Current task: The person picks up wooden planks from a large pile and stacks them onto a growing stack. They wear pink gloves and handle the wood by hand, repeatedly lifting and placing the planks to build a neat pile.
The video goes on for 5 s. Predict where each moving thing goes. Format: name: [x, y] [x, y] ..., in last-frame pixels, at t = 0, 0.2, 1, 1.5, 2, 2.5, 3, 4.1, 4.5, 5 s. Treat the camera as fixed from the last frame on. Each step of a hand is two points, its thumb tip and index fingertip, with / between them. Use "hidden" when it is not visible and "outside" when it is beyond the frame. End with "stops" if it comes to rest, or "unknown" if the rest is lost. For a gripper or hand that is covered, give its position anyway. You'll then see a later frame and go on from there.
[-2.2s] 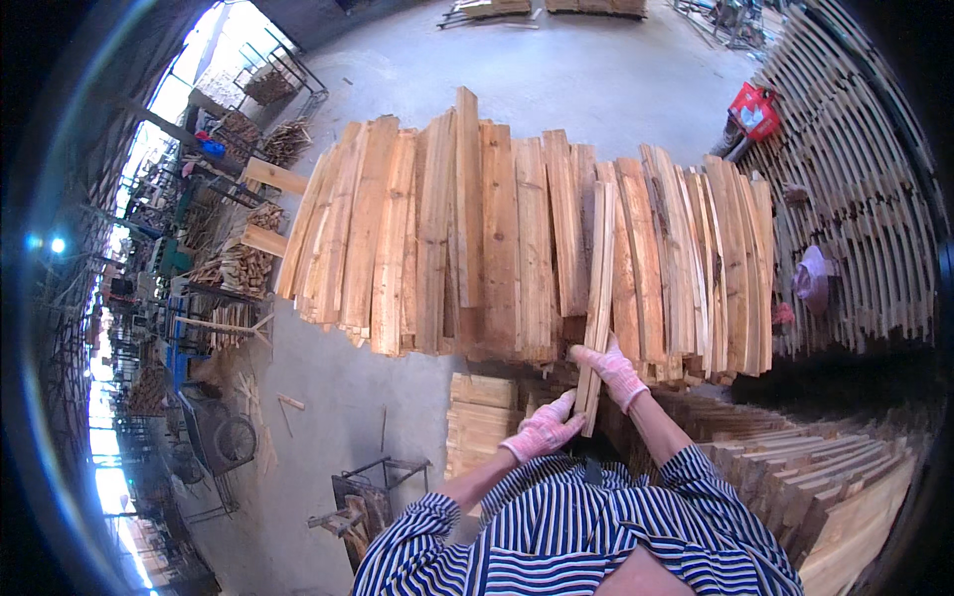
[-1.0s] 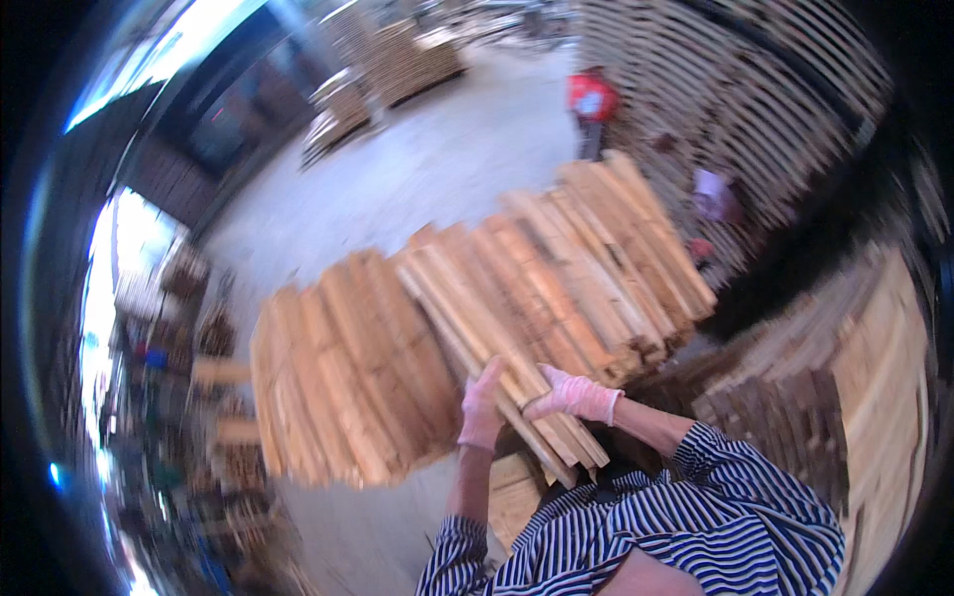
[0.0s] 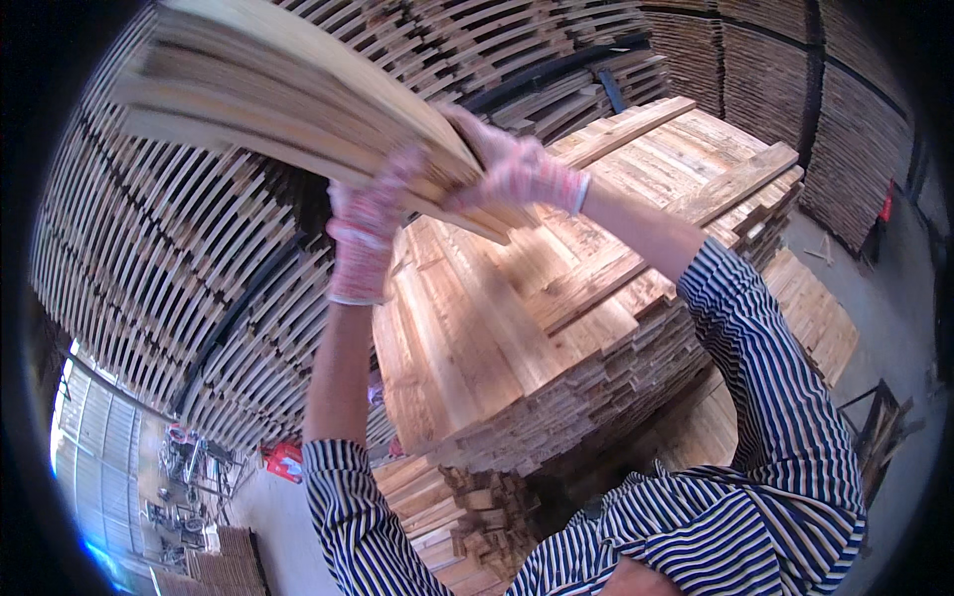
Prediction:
thick bundle of wooden planks: [335, 119] [393, 105] [460, 326] [502, 289] [506, 265] [522, 277] [547, 265] hidden hidden hidden
left hand: [380, 164]/[378, 126] [445, 146]/[419, 126] [397, 261]/[408, 248] [433, 227]/[452, 226] [435, 202]/[469, 217] [452, 210]/[498, 223] [397, 276]/[377, 289] [464, 588]/outside outside outside
right hand: [441, 220]/[425, 125] [473, 210]/[465, 139] [512, 252]/[531, 230] [476, 252]/[491, 208] [485, 242]/[495, 218] [540, 219]/[550, 210] [589, 209]/[595, 194] [551, 270]/[526, 221] [493, 541]/[444, 520] outside/[489, 594]

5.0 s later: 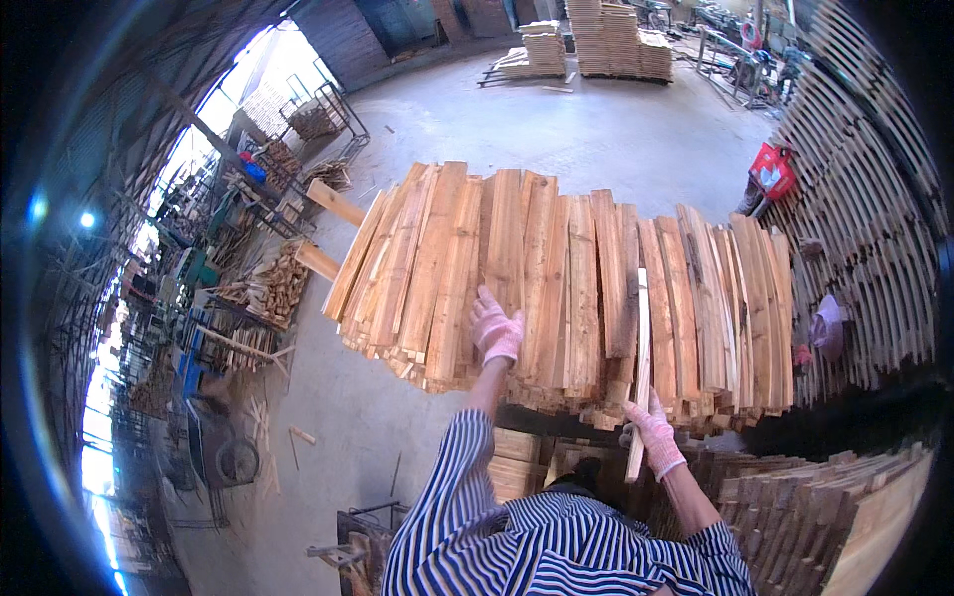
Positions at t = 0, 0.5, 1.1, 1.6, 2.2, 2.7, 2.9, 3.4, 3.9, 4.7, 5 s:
bundle of wooden planks: [641, 365] [605, 353] [631, 360] [615, 380] [860, 535] outside hidden hidden hidden hidden hidden
bundle of pale wooden planks: hidden hidden hidden hidden hidden hidden hidden hidden hidden [763, 370] [729, 319]
left hand: [521, 311]/[480, 286] [540, 352]/[516, 335] [524, 356]/[494, 333] [612, 354]/[607, 350] unknown
right hand: [628, 406]/[647, 383] [621, 376]/[592, 380] [629, 404]/[618, 392] [611, 435]/[632, 390] unknown

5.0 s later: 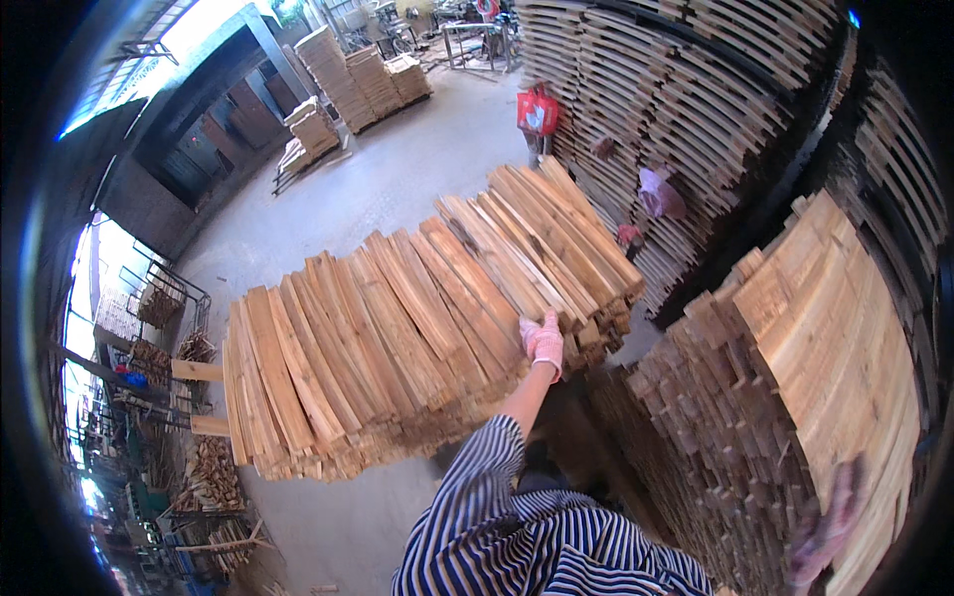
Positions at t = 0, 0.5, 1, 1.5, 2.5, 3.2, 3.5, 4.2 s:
bundle of pale wooden planks: [499, 261] [482, 272] [487, 349] [824, 372] hidden hidden hidden hidden
small bundle of pale wooden planks: hidden hidden hidden hidden hidden hidden [550, 293] [506, 260]
left hand: [554, 306]/[521, 315] [517, 331]/[541, 336] [498, 338]/[509, 335] [777, 260]/[786, 270] unknown
right hand: [820, 500]/[848, 465] [608, 377]/[614, 349] [525, 374]/[519, 353] [770, 424]/[810, 357] unknown

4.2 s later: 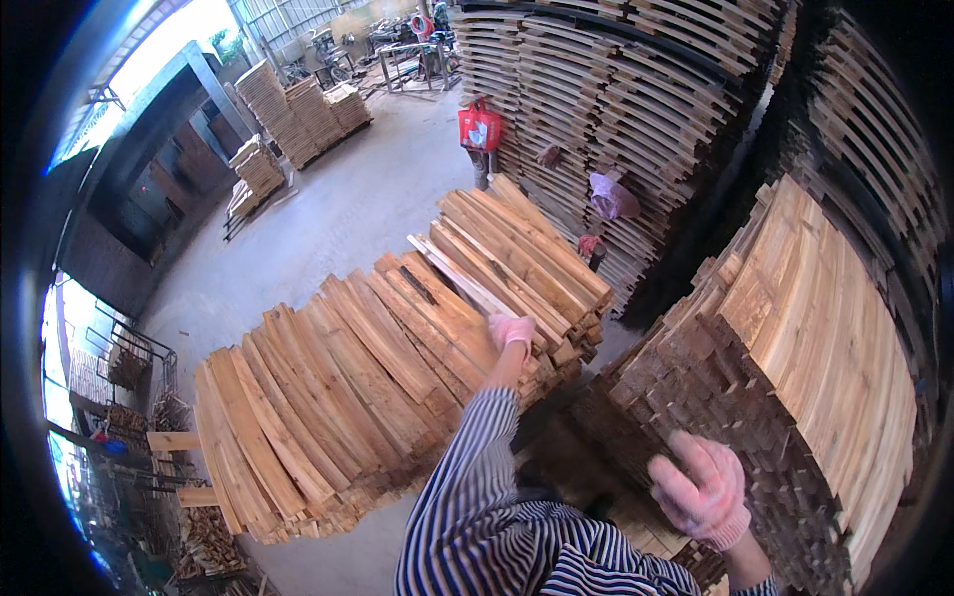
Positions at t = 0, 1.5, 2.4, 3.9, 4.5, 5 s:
small bundle of pale wooden planks: [470, 286] [904, 466] hidden hidden hidden hidden
left hand: [528, 321]/[496, 323] [923, 353]/[906, 375] unknown

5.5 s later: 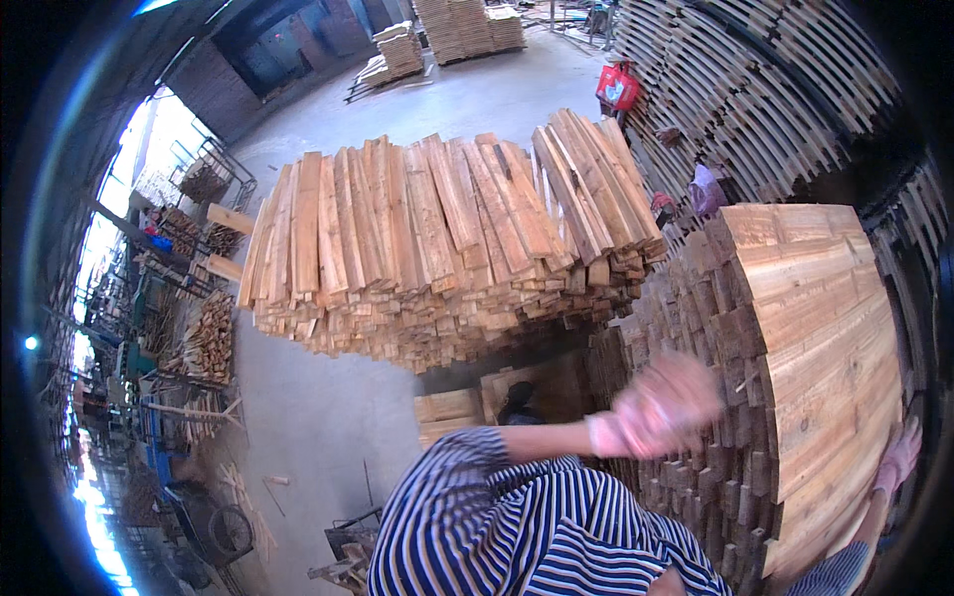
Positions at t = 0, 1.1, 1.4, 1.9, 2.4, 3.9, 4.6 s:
pair of wooden planks: [522, 201] [521, 208] [543, 231] [818, 324] hidden hidden hidden
single wooden plank: hidden hidden hidden hidden [834, 412] [738, 385] [800, 398]
left hand: [689, 416]/[700, 395] [550, 298]/[543, 298] [535, 234]/[551, 248] [839, 214]/[841, 244] [895, 363]/[873, 394] [638, 303]/[648, 316] [727, 188]/[748, 211]
right hand: [903, 428]/[917, 417] [524, 274]/[565, 265] [529, 293]/[570, 274] [792, 378]/[835, 348] unknown

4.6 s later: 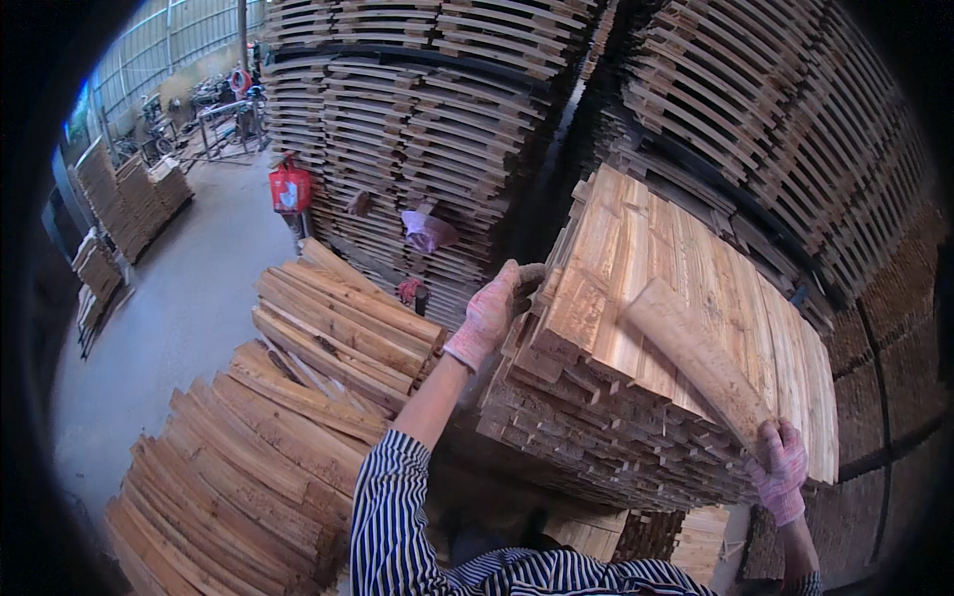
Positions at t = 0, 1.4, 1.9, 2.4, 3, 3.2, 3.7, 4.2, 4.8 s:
single wooden plank: [704, 365] [697, 479] [701, 471] [782, 455] [477, 512] [497, 499] [508, 502] [520, 552] [534, 539]
left hand: [517, 263]/[546, 266] [567, 251]/[563, 268] [569, 245]/[563, 264] [565, 245]/[562, 264] [312, 436]/[291, 412] [276, 530]/[241, 503] [285, 548]/[248, 521] [262, 526]/[235, 507] [280, 534]/[244, 512]
right hand: [748, 463]/[768, 425] [706, 494]/[716, 488] [714, 514]/[739, 502] [729, 464]/[756, 477] [545, 552]/[532, 525] [531, 531]/[524, 498] [530, 520]/[530, 497] [512, 559]/[525, 546] [515, 554]/[533, 544]

